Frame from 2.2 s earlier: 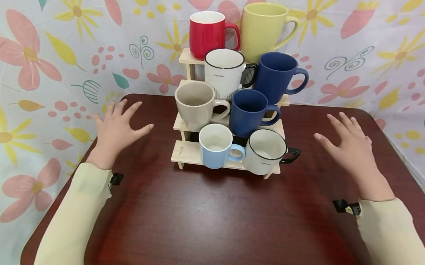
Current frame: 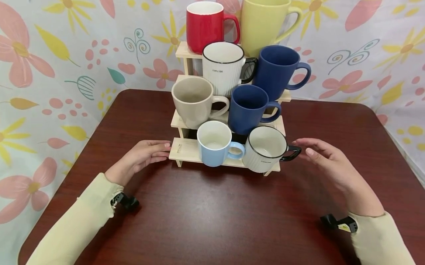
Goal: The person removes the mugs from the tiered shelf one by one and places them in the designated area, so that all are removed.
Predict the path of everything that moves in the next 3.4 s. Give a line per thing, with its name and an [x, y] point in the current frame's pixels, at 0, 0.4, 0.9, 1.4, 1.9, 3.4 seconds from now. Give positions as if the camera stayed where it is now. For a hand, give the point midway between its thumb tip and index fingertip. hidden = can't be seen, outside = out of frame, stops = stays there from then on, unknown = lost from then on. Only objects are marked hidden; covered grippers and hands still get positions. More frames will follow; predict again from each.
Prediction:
white ribbed mug with black rim and handle: [265, 149] [265, 149] [265, 149] [265, 149] [269, 151] [305, 152]
right hand: [307, 146] [299, 151] [299, 151] [300, 153] [306, 158] [347, 163]

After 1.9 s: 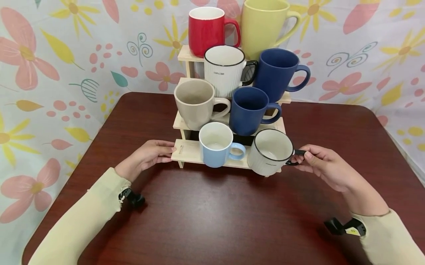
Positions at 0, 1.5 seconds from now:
white ribbed mug with black rim and handle: [270, 152] [306, 153]
right hand: [307, 159] [348, 164]

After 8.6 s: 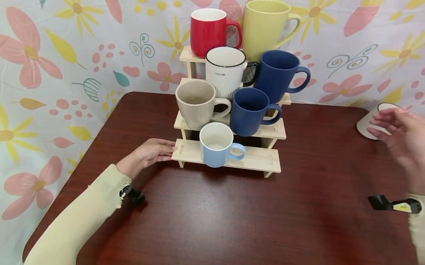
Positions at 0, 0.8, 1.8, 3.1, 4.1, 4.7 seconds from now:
light blue mug: [216, 145] [216, 145] [216, 145] [218, 144] [242, 154] [269, 153]

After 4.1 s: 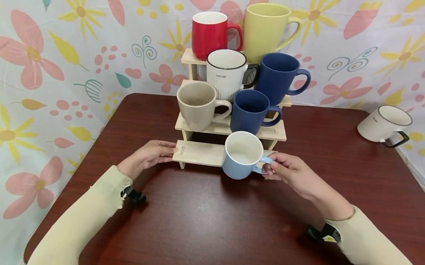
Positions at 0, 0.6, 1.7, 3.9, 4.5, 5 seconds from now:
light blue mug: [242, 155] [269, 155] [327, 132] [348, 121] [351, 120] [354, 120]
right hand: [273, 166] [303, 169] [364, 152] [367, 132] unknown

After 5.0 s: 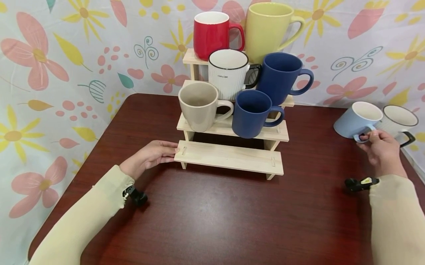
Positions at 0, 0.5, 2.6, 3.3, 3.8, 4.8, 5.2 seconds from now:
right hand: [374, 132] [374, 132] [378, 119] [327, 116] [295, 113] [283, 117] [285, 119]

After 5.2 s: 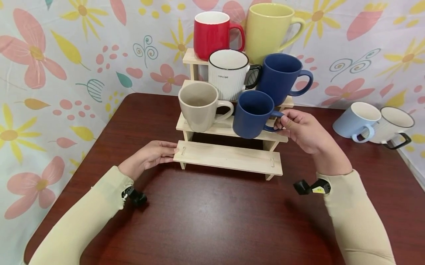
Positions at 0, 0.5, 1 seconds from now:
small navy blue mug: [253, 114] [256, 114] [267, 120]
right hand: [285, 120] [287, 121] [300, 129]

